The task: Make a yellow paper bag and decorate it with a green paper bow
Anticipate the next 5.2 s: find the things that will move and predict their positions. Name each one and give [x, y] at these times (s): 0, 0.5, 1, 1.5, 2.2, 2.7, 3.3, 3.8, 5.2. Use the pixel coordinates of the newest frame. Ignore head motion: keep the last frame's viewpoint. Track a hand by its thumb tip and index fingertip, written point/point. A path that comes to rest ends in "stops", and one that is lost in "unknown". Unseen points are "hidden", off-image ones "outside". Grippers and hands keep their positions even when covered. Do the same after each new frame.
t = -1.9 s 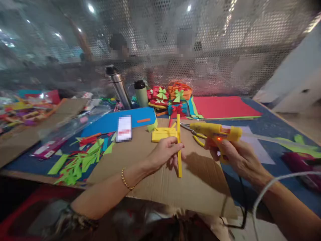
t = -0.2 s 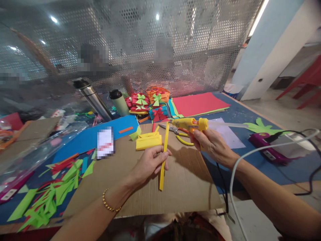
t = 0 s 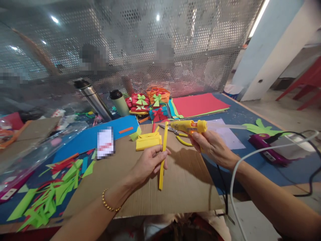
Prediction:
yellow hot glue gun: [189, 127] [190, 127] [187, 131] [186, 133] [185, 136] [185, 138] [185, 139] [184, 139] [184, 141]
long yellow paper strip: [164, 155] [164, 157] [163, 155] [161, 154] [160, 151] [160, 151] [161, 149] [161, 148] [160, 146]
left hand: [172, 151]/[170, 155] [173, 152]/[171, 156] [170, 149]/[170, 154] [169, 147]/[169, 153] [167, 146]/[167, 151] [166, 146]/[167, 150] [162, 145]/[167, 147] [163, 145]/[164, 146] [163, 144]/[164, 145]
right hand: [189, 131]/[196, 147] [189, 131]/[197, 145] [187, 136]/[196, 149] [185, 139]/[196, 151] [183, 142]/[191, 151] [184, 143]/[195, 154] [182, 144]/[195, 155] [183, 144]/[196, 155] [182, 147]/[193, 157]

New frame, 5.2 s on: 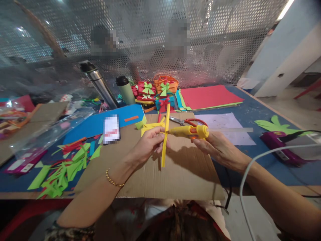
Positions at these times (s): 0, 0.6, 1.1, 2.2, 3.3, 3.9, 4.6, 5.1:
yellow hot glue gun: [192, 132] [190, 136] [190, 138] [189, 143] [186, 149] stops
long yellow paper strip: [166, 136] [165, 134] [164, 134] [162, 131] [159, 128] [159, 127] stops
left hand: [169, 134]/[169, 135] [167, 133]/[169, 133] [165, 134]/[169, 132] [162, 132]/[167, 132] [160, 130]/[166, 128] stops
right hand: [190, 137]/[200, 148] [189, 142]/[192, 151] [189, 144]/[193, 152] [189, 151]/[187, 156] [187, 158]/[189, 162] stops

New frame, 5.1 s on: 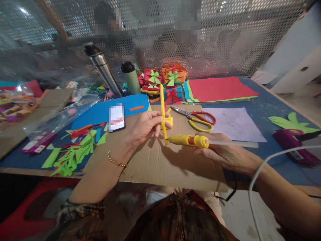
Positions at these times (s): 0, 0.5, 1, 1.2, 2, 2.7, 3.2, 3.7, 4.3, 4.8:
yellow hot glue gun: [191, 141] [190, 140] [193, 141] [196, 140] [190, 146] [190, 143] [213, 140] [229, 131] [246, 122] [246, 122]
long yellow paper strip: [164, 116] [163, 115] [161, 113] [161, 113] [163, 114] [164, 116] [161, 113] [164, 113] [155, 102] [160, 106]
left hand: [165, 118]/[170, 117] [164, 118]/[169, 117] [162, 116]/[167, 115] [163, 117]/[169, 116] [164, 119]/[170, 118] [165, 120]/[171, 119] [164, 116]/[169, 115] [165, 117]/[170, 114] [159, 110]/[163, 108] [163, 115]/[168, 114]
right hand: [194, 150]/[193, 155] [193, 149]/[191, 154] [197, 154]/[192, 155] [203, 153]/[200, 154] [194, 157]/[193, 159] [193, 153]/[191, 157] [217, 148]/[215, 149] unknown

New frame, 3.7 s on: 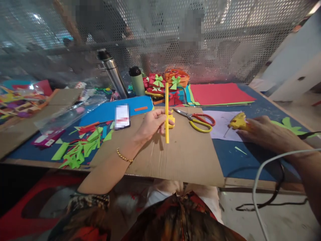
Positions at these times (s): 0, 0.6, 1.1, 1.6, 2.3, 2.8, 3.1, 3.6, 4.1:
yellow hot glue gun: [227, 131] [243, 124] stops
long yellow paper strip: [167, 113] [160, 102] [164, 106] [170, 102] [182, 117] [185, 124] [181, 128] [179, 141] [178, 150]
left hand: [168, 117]/[173, 114] [164, 109]/[167, 108] [167, 113]/[171, 113] [179, 125]/[179, 127] [186, 127]/[180, 139] [190, 132]/[183, 143] [188, 126]/[176, 139] [190, 130]/[179, 142] [192, 134]/[184, 144]

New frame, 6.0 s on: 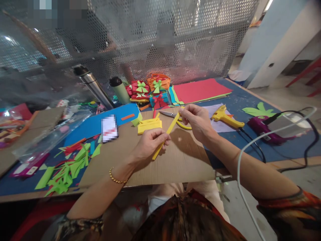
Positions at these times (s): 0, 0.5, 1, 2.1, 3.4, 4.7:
long yellow paper strip: [166, 136] [178, 122] [169, 130] [180, 157] stops
folded yellow paper bag: [149, 125] [149, 125] [149, 125] [151, 126] [149, 133] [166, 113]
left hand: [173, 134]/[169, 141] [174, 137]/[170, 144] [174, 136]/[172, 141] [145, 131]/[138, 135] [148, 121]/[148, 115] [156, 132]/[158, 125]
right hand: [176, 106]/[185, 117] [184, 99]/[191, 110] [179, 105]/[188, 115] [173, 127]/[176, 133] [174, 118]/[171, 117] [175, 115]/[178, 116]

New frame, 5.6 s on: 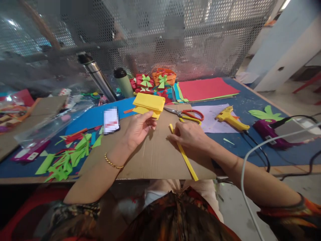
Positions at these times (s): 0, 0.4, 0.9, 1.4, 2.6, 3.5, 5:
yellow hot glue gun: [229, 117] [229, 117] [229, 117] [229, 117] hidden [188, 122] [188, 123]
long yellow paper strip: [183, 152] [192, 145] [185, 145] [187, 147] stops
folded yellow paper bag: [149, 105] [152, 109] [149, 109] [155, 110] [150, 109] [154, 110] [155, 111]
left hand: [155, 111]/[154, 114] [158, 117]/[156, 118] [159, 118]/[157, 119] [155, 115]/[155, 117] [155, 116]/[154, 115] [161, 118]/[160, 119] [160, 118]/[161, 118]
right hand: [171, 134]/[177, 135] [178, 130]/[179, 133] [172, 138]/[174, 143] [201, 129]/[200, 132] unknown

